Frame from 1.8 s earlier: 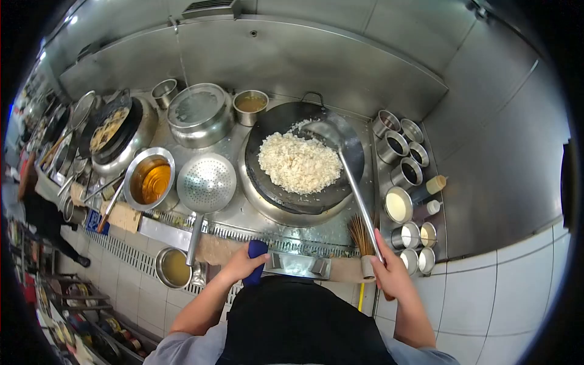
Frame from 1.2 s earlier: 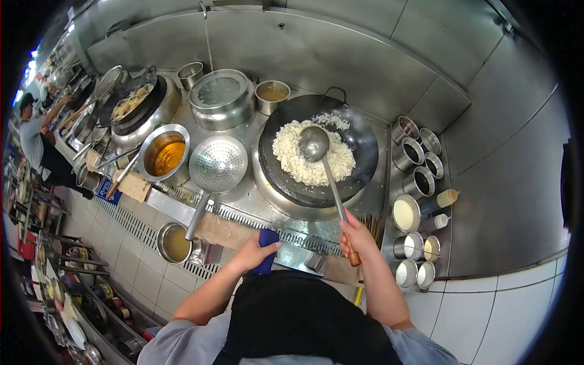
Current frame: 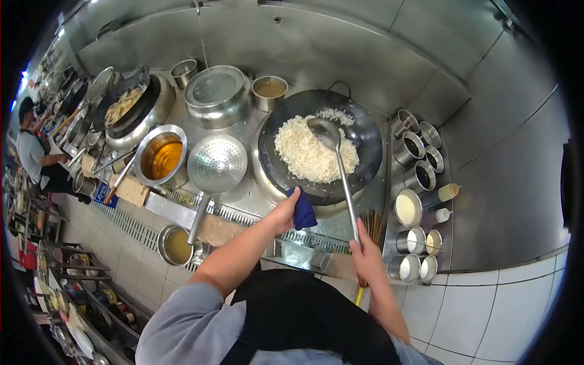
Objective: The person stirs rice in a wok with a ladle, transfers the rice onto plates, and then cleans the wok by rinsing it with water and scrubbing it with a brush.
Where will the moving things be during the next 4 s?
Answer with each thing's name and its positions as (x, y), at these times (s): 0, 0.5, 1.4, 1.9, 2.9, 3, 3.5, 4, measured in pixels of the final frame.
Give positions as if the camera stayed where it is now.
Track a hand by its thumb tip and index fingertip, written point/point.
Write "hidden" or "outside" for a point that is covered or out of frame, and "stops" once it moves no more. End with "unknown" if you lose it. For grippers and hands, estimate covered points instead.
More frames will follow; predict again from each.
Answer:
long metal ladle: (342, 173) (370, 135) (343, 157) (319, 155) (350, 231) (345, 211) (351, 217) (350, 204)
black wok: (320, 147) (319, 146) (317, 146) (319, 146) (316, 162) stops
blue cloth: (303, 210) (308, 205) (308, 205) (305, 203) (305, 231) (301, 213) (300, 231) (297, 221)
left hand: (296, 189)/(308, 200) (309, 197)/(308, 191) (309, 194)/(308, 192) (307, 192)/(306, 192) (309, 218)/(311, 216) (305, 201)/(305, 202) (305, 212)/(304, 212) (300, 210)/(300, 211)
right hand: (354, 247)/(361, 223) (372, 189)/(381, 171) (350, 207)/(356, 189) (346, 207)/(347, 184) (396, 294)/(396, 271) (382, 273)/(383, 251) (397, 280)/(396, 255) (389, 279)/(387, 252)

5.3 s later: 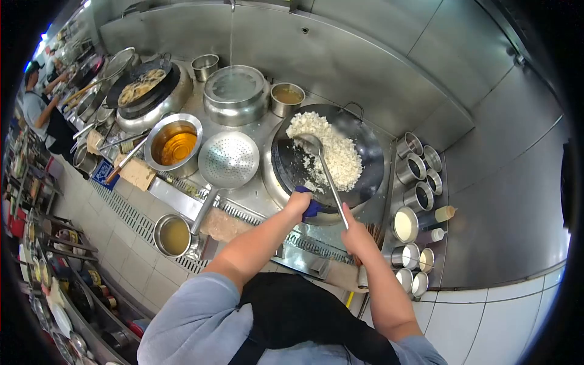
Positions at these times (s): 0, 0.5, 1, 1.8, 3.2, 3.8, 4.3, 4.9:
long metal ladle: (326, 171) (351, 190) (346, 210) (348, 207) (337, 162) (325, 171) (335, 150) (366, 149)
right hand: (347, 237)/(349, 210) (365, 251)/(368, 223) (380, 284)/(378, 252) (369, 269)/(372, 241) (343, 208)/(349, 189) (333, 217)/(335, 201) (340, 190)/(344, 173) (361, 191)/(369, 177)

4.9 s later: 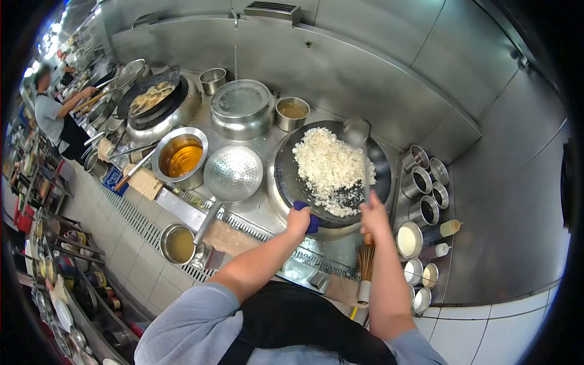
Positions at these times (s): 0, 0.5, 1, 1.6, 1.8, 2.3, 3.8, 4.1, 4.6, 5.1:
long metal ladle: (366, 164) (377, 183) (345, 215) (354, 235) (354, 235) (350, 224) (356, 186) (350, 199) stops
blue cloth: (308, 218) (307, 223) (279, 255) (288, 286) (284, 296) (280, 286) (242, 263) (236, 274) (253, 273) (304, 231)
left hand: (307, 211)/(307, 207) (311, 207)/(312, 211) (287, 241)/(292, 248) (295, 275)/(306, 275) (289, 289)/(299, 284) (279, 270)/(290, 276) (233, 252)/(253, 262) (227, 262)/(245, 271) (249, 265)/(265, 269) (289, 216)/(308, 224)
right hand: (361, 207)/(371, 192) (389, 269)/(397, 242) (363, 267)/(368, 248) (307, 268)/(297, 247) (310, 266)/(300, 244) (348, 259)/(351, 236) (369, 233)/(372, 210) (360, 243)/(360, 218) (247, 275)/(254, 264) (303, 274)/(302, 263)

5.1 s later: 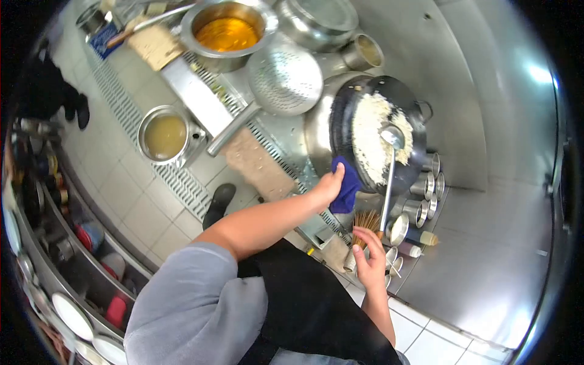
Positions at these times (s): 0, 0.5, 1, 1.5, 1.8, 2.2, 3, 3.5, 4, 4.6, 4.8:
long metal ladle: (391, 178) (393, 172) (436, 186) (410, 181) (411, 173) (389, 162) (394, 157) (385, 180) (384, 179) (387, 169) (402, 192)
black wok: (379, 134) (379, 137) (389, 142) (387, 140) (384, 137) (391, 141) (400, 149) stops
blue cloth: (345, 186) (360, 185) (361, 186) (351, 180) (348, 179) (354, 182) (355, 180) (338, 193) (354, 183) stops
left hand: (340, 164)/(348, 180) (364, 177)/(363, 178) (372, 177)/(371, 180) (359, 171)/(357, 169) (353, 171)/(354, 164) (361, 174)/(360, 170) (365, 171)/(363, 174) (347, 172)/(348, 185) (364, 174)/(361, 175) stops
right hand: (355, 245)/(357, 233) (382, 237)/(402, 216) (417, 270)/(433, 249) (398, 236)/(406, 221) (402, 229)/(412, 213) (387, 218)/(391, 202) (392, 209)/(405, 193) (385, 242)/(387, 224) (375, 231)/(385, 215) (388, 228)/(400, 210) (389, 244)/(403, 230)

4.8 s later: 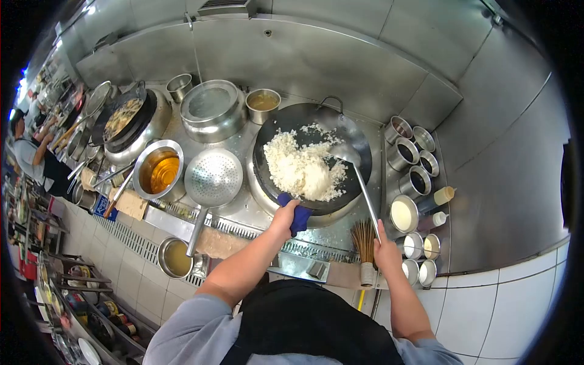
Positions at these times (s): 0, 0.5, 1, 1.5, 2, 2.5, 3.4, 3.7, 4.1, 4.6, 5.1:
long metal ladle: (361, 185) (321, 162) (326, 188) (350, 229) (350, 207) (338, 207) (399, 184) (394, 161) (337, 170) (313, 168) (322, 178)
black wok: (312, 158) (311, 158) (313, 158) (311, 173) (310, 176) (309, 180) (313, 187) (320, 166) (309, 157) stops
blue cloth: (297, 214) (298, 214) (295, 215) (302, 244) (292, 238) (283, 251) (263, 247) (291, 221) (301, 214) (299, 212) (295, 214)
left hand: (297, 200)/(301, 204) (298, 199)/(302, 202) (294, 199)/(299, 203) (304, 220)/(306, 216) (293, 226)/(296, 225) (286, 239)/(289, 235) (266, 231)/(269, 237) (294, 207)/(296, 210) (301, 203)/(302, 202) (300, 202)/(302, 201) (297, 197)/(301, 203)
right hand: (374, 242)/(378, 220) (345, 205)/(346, 186) (370, 236)/(364, 212) (396, 288)/(396, 262) (390, 283)/(391, 256) (366, 275)/(369, 251) (403, 268)/(409, 240) (398, 258)/(406, 223) (351, 234)/(355, 211) (326, 210)/(330, 192) (339, 242)/(341, 221)

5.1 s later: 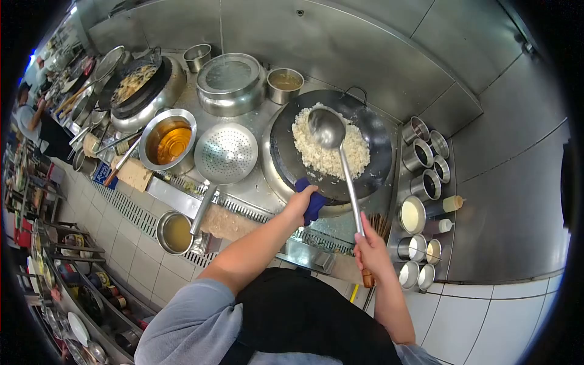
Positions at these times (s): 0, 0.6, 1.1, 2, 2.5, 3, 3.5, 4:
long metal ladle: (346, 169) (360, 165) (372, 178) (378, 168) (375, 157) (373, 153) (362, 175) (360, 230)
black wok: (330, 147) (332, 148) (331, 150) (331, 150) (331, 150) (335, 149) (335, 146) (337, 163)
blue cloth: (311, 202) (314, 203) (300, 226) (323, 219) (323, 215) (324, 211) (318, 208) (320, 223)
left hand: (315, 185)/(317, 191) (316, 188)/(318, 193) (303, 207)/(307, 216) (316, 198)/(328, 208) (323, 196)/(332, 207) (325, 194)/(329, 201) (318, 192)/(322, 198) (322, 205)/(323, 205)
right hand: (355, 236)/(359, 215) (372, 236)/(376, 213) (381, 229)/(388, 209) (396, 221)/(398, 202) (389, 206)/(393, 185) (389, 204)/(392, 183) (388, 243)/(391, 217) (397, 291)/(396, 269)

